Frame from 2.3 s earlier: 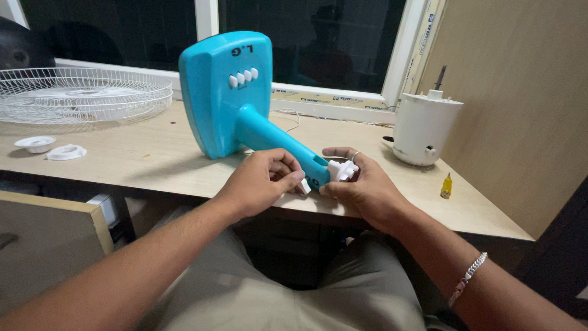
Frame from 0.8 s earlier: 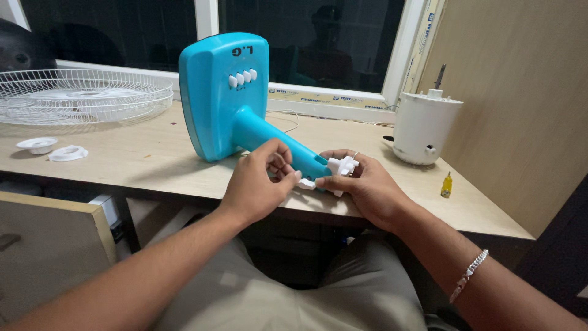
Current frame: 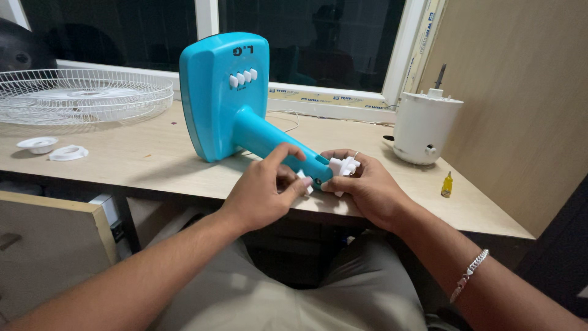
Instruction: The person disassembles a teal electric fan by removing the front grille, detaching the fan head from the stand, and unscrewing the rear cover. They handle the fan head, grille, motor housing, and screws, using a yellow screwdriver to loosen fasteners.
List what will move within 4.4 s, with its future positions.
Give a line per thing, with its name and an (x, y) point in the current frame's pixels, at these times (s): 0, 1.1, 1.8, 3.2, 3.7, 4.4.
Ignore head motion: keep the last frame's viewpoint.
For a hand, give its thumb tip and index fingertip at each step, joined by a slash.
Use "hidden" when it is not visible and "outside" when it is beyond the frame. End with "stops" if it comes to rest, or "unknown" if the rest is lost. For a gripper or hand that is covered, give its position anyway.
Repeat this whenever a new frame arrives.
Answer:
white knob with metal bolt: (304, 181) (307, 184) (306, 183) (296, 173) (293, 165) (288, 162)
left hand: (309, 183)/(302, 163) (303, 194)/(307, 181) (314, 197)/(286, 196) (310, 180)/(296, 169) (303, 170)/(291, 160) (296, 163)/(292, 155)
right hand: (327, 185)/(323, 159) (328, 186)/(323, 159) (327, 186)/(322, 160) (324, 182)/(321, 158) (320, 177)/(332, 152) (336, 156)/(342, 143)

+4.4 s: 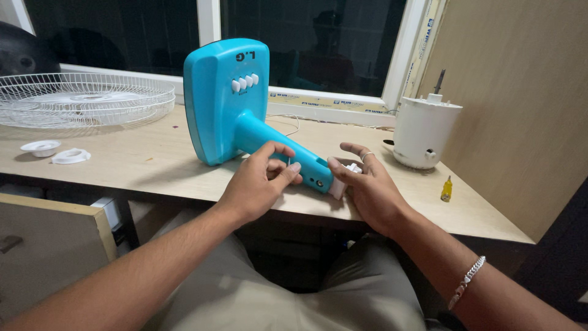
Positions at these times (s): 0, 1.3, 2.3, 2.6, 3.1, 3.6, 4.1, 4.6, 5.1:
white knob with metal bolt: (288, 165) (277, 162) (282, 169) (291, 177) (230, 171) (208, 169) (132, 148) (7, 145) (26, 149)
left hand: (296, 167)/(292, 159) (281, 149)/(285, 161) (293, 173)/(292, 156) (300, 183)/(301, 172) (242, 176)/(238, 166) (223, 169)/(217, 161) (134, 150)/(141, 137) outside/(2, 145) (18, 149)/(14, 143)
right hand: (336, 160)/(342, 147) (353, 146)/(363, 141) (301, 198)/(301, 173) (302, 194)/(303, 184) (287, 196)/(293, 188) (236, 191)/(246, 182) (206, 182)/(205, 166) (167, 189)/(173, 176) (165, 190)/(173, 180)

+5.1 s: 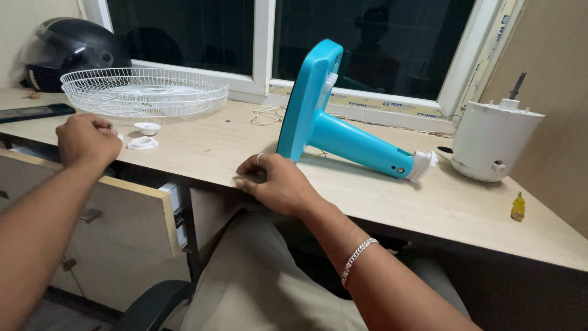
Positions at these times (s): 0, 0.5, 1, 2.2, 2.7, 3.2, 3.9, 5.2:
teal fan stand: (319, 126) (319, 126) (319, 126) (331, 124) (374, 125) (391, 129) (393, 139) (398, 138)
white knob with metal bolt: (118, 136) (113, 131) (128, 147) stops
yellow screwdriver: (518, 207) (518, 207) (518, 207) (518, 207) (518, 207) (518, 207) hidden (365, 169)
left hand: (110, 136)/(107, 130) (143, 153)/(147, 142) (232, 143)/(245, 140) (355, 142)/(350, 150) (358, 141)/(361, 156) (318, 128)/(324, 149) (313, 182)/(315, 154) (319, 180)/(313, 151)
right hand: (238, 183)/(242, 174) (238, 184)/(243, 177) (282, 198)/(279, 189) (399, 192)/(413, 172) (362, 196)/(385, 181) (331, 191)/(340, 170) (484, 202)/(492, 197) (367, 174)/(372, 172)

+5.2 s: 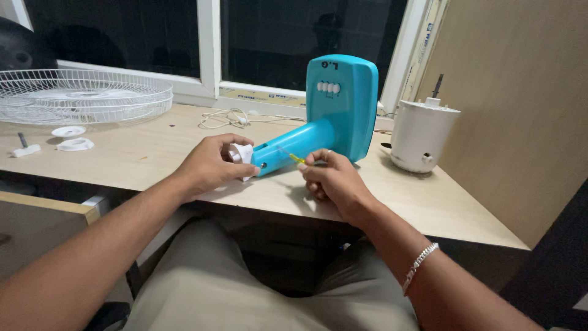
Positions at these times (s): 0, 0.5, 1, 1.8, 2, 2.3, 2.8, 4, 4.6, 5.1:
yellow screwdriver: (299, 162) (307, 175) (305, 172) (299, 175) (297, 175) (296, 176) (296, 175) (298, 177) (292, 177) (296, 172)
right hand: (301, 166)/(307, 164) (291, 174)/(291, 178) (290, 171)/(290, 172) (284, 178)/(296, 168) (286, 173)/(296, 174) (284, 178)/(290, 171) (279, 177)/(296, 165) (284, 176)/(298, 175) (282, 183)/(281, 175) (285, 181)/(296, 170)

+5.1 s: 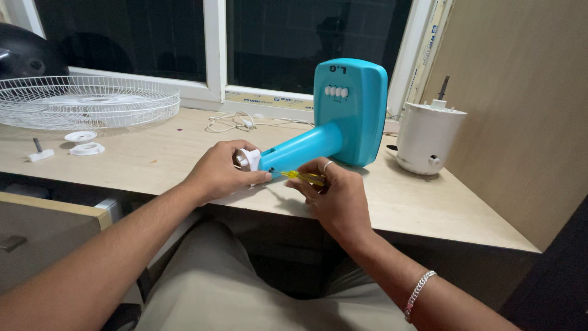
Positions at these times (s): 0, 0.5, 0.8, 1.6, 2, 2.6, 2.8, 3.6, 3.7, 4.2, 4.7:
left hand: (269, 182)/(257, 160) (269, 182)/(258, 160) (268, 181)/(257, 158) (268, 181)/(256, 158) (268, 182)/(256, 158) (267, 182)/(256, 166) (267, 183)/(252, 179) stops
right hand: (291, 185)/(302, 174) (289, 174)/(300, 174) (294, 179)/(300, 171) (294, 182)/(294, 173) (299, 186)/(295, 164) (294, 185)/(301, 166) (291, 183)/(298, 167) (291, 183)/(299, 170) (295, 182)/(305, 170) (292, 178)/(303, 173) (294, 185)/(295, 174)

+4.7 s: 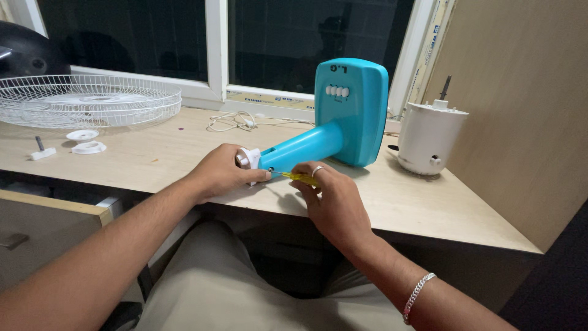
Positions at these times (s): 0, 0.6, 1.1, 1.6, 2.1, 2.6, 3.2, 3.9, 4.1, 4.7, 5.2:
left hand: (268, 181)/(252, 175) (268, 182)/(253, 177) (268, 182)/(253, 177) (263, 189)/(255, 179) (259, 188)/(251, 175) (257, 188)/(250, 174) (258, 188)/(250, 173) (258, 188)/(251, 175) (257, 188)/(252, 176) (266, 189)/(253, 179) (266, 187)/(254, 177)

